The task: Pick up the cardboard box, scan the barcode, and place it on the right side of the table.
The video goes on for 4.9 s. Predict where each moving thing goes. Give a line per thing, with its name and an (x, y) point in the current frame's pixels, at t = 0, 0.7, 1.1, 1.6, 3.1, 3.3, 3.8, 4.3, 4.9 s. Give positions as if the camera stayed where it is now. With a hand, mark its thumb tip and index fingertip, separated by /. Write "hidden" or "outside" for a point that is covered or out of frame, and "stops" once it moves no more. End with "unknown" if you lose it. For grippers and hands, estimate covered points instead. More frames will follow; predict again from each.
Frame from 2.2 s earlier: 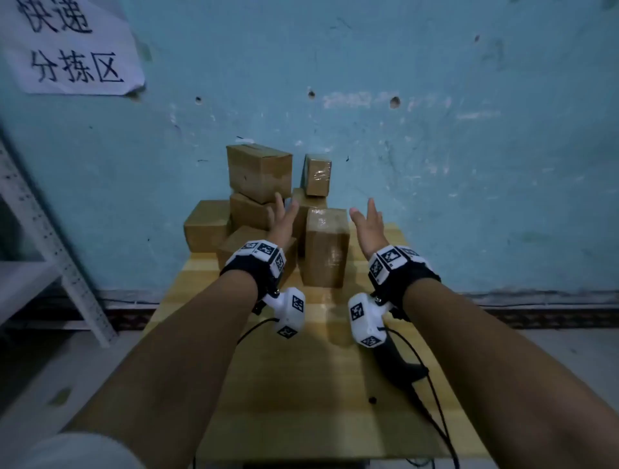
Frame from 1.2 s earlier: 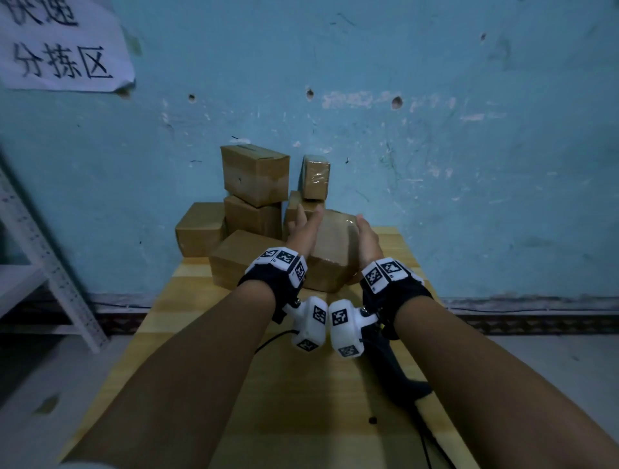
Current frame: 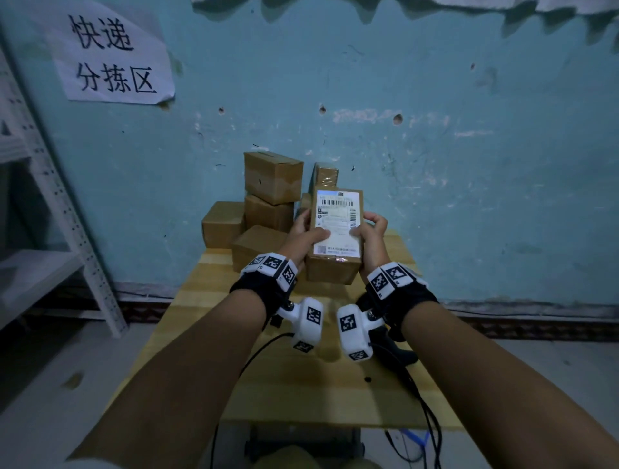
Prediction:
cardboard box with blue-marked white label: (336, 235) (318, 233) (319, 243) (305, 254) (290, 280) (294, 282) (292, 281) (291, 279) (290, 276)
black handheld barcode scanner: (390, 346) (390, 346) (390, 346) (390, 346) (390, 346) (383, 333) (367, 302) (369, 290) (367, 293)
left hand: (327, 237)/(317, 213) (328, 238)/(282, 218) (320, 268)/(286, 216) (314, 297)/(261, 237) (296, 318)/(258, 291) (296, 314)/(257, 289) (298, 312)/(257, 289) (292, 312)/(256, 292) (292, 309)/(257, 292)
right hand: (347, 234)/(356, 220) (332, 225)/(333, 223) (303, 253)/(345, 233) (290, 278)/(334, 244) (278, 302)/(327, 263) (329, 307)/(372, 270) (354, 324)/(375, 309) (355, 305)/(364, 299) (352, 293)/(352, 295)

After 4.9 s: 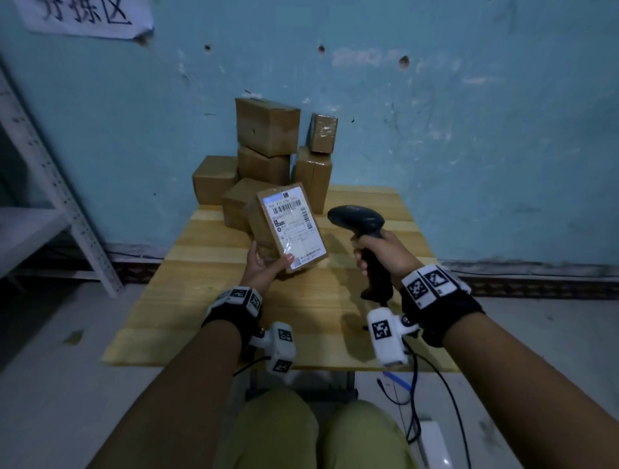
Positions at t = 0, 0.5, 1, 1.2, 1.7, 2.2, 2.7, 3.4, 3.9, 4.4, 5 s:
cardboard box with blue-marked white label: (287, 228) (286, 228) (283, 229) (283, 230) (282, 230) (283, 230) (293, 229) (401, 213) (407, 214) (409, 206) (409, 206)
black handheld barcode scanner: (368, 244) (368, 231) (384, 248) (392, 250) (388, 255) (378, 253) (398, 246) (442, 221) (443, 223) (432, 205) (346, 195)
left hand: (290, 261)/(253, 246) (290, 262)/(254, 246) (292, 263)/(252, 247) (290, 264)/(250, 246) (289, 265)/(251, 248) (290, 264)/(248, 248) (292, 257)/(263, 245) (394, 200)/(383, 210) (408, 212)/(398, 208) (385, 182)/(366, 174) (225, 176)/(207, 179)
right hand: (352, 243)/(353, 244) (340, 224)/(343, 220) (373, 206)/(361, 238) (394, 203)/(374, 241) (387, 203)/(360, 242) (384, 198)/(345, 231) (366, 236)/(374, 234) (429, 229)/(418, 223) (427, 225)/(427, 211) (418, 208)/(415, 189) (331, 196)/(337, 197)

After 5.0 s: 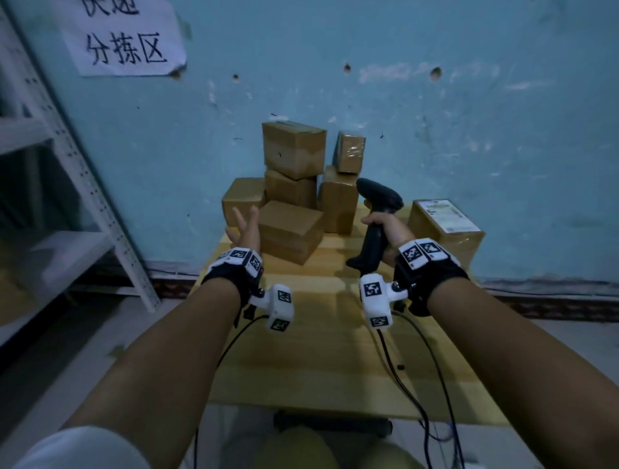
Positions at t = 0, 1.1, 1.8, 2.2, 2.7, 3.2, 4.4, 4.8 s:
wide cardboard box with yellow-marked white label: (289, 231) (294, 233) (327, 231) (326, 221) (333, 243) (329, 241) (328, 228) (332, 247)
black handheld barcode scanner: (376, 220) (341, 224) (392, 219) (395, 227) (394, 241) (397, 243) (384, 245) (390, 244)
left hand: (251, 206)/(234, 208) (256, 205)/(270, 220) (293, 211)/(292, 221) (292, 226)/(303, 234) (317, 252)/(293, 231) (306, 236)/(301, 254) (296, 235)/(307, 255) (302, 255)/(303, 231)
right hand: (360, 223)/(366, 225) (332, 229)/(335, 229) (378, 224)/(375, 218) (378, 230)/(373, 221) (377, 243)/(378, 241) (380, 243)/(375, 234) (368, 248)/(363, 245) (377, 249)/(367, 243)

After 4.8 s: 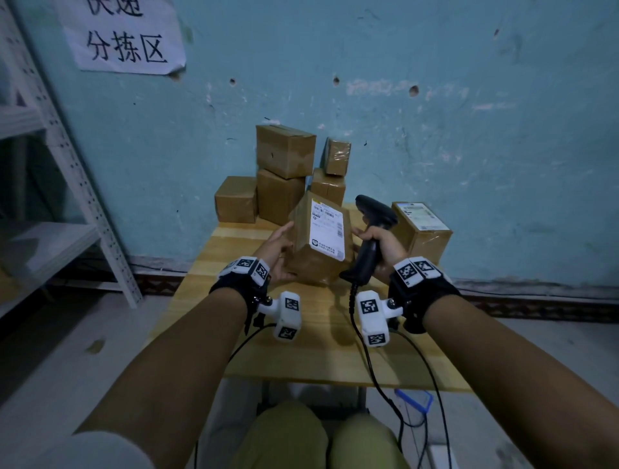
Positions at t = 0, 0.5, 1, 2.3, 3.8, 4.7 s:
wide cardboard box with yellow-marked white label: (319, 239) (319, 239) (313, 241) (299, 236) stops
black handheld barcode scanner: (370, 235) (369, 235) (365, 239) (356, 241) (353, 248) (354, 248)
left hand: (293, 244)/(294, 224) (312, 244)/(286, 232) (311, 268)/(280, 238) (302, 264)/(292, 258) stops
right hand: (359, 239)/(351, 233) (351, 239)/(351, 237) (353, 241)/(349, 241) (340, 236)/(340, 240) (358, 207)/(342, 255) (358, 208)/(338, 249)

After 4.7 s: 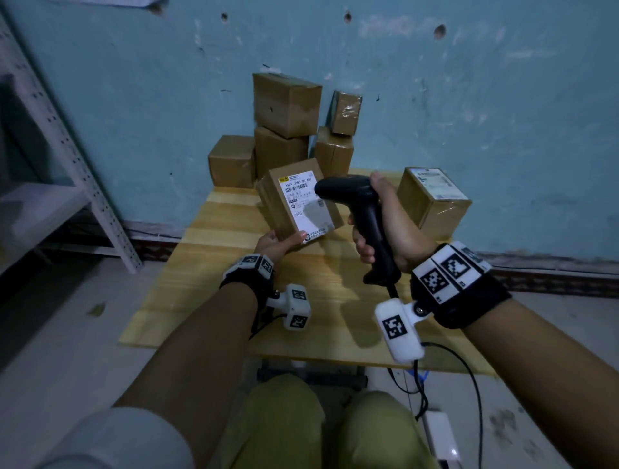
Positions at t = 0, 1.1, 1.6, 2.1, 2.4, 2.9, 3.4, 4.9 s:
wide cardboard box with yellow-marked white label: (298, 203) (363, 219) (388, 207) (403, 200) (403, 190) (393, 188) stops
small taped cardboard box: (343, 113) (343, 113) (343, 113) (343, 113) (343, 113) (343, 113) (343, 113) (374, 117)
black handheld barcode scanner: (365, 219) (434, 215) (467, 200) (475, 205) (468, 204) (470, 196) (429, 145) (418, 122)
left hand: (304, 236)/(294, 232) (353, 218)/(340, 221) (371, 205)/(352, 201) (378, 200)/(368, 190) (378, 186)/(378, 190) (367, 176)/(361, 187) (339, 141)/(333, 133) (380, 141)/(352, 104)
right hand: (371, 171)/(345, 219) (415, 223)/(423, 218) (448, 200)/(451, 187) (462, 205)/(460, 191) (454, 205)/(456, 202) (457, 195)/(456, 183) (414, 141)/(415, 131) (402, 122)/(392, 120)

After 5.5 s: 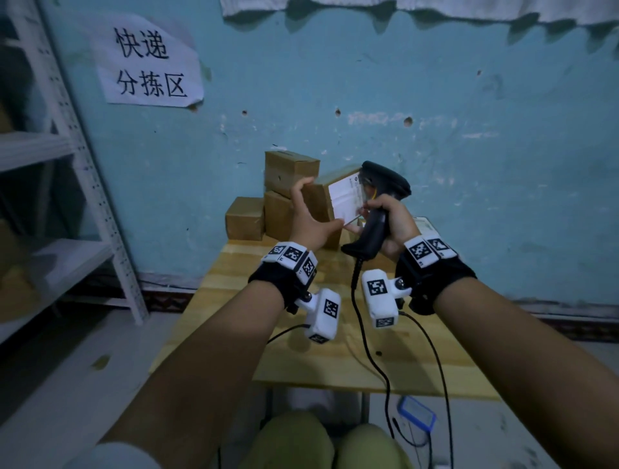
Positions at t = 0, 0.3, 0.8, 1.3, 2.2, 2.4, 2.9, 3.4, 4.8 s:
small taped cardboard box: (336, 196) (336, 200) (349, 207) (331, 233) (317, 265) (303, 261) (305, 262) (304, 261) (346, 270)
black handheld barcode scanner: (378, 207) (379, 213) (394, 224) (374, 240) (357, 262) (358, 260) (363, 259) (363, 266) (388, 267)
left hand: (340, 221)/(311, 182) (337, 224)/(308, 193) (345, 236)/(315, 214) (330, 265)/(296, 234) (315, 287)/(301, 280) (311, 278)/(297, 281) (310, 280)/(288, 277) (309, 281)/(289, 277) (343, 279)/(344, 276)
right hand: (364, 205)/(363, 202) (361, 212)/(355, 203) (377, 220)/(371, 215) (360, 237)/(352, 234) (341, 258)/(332, 255) (346, 253)/(341, 251) (371, 225)/(349, 258) (368, 231)/(353, 270) (362, 263)/(375, 270)

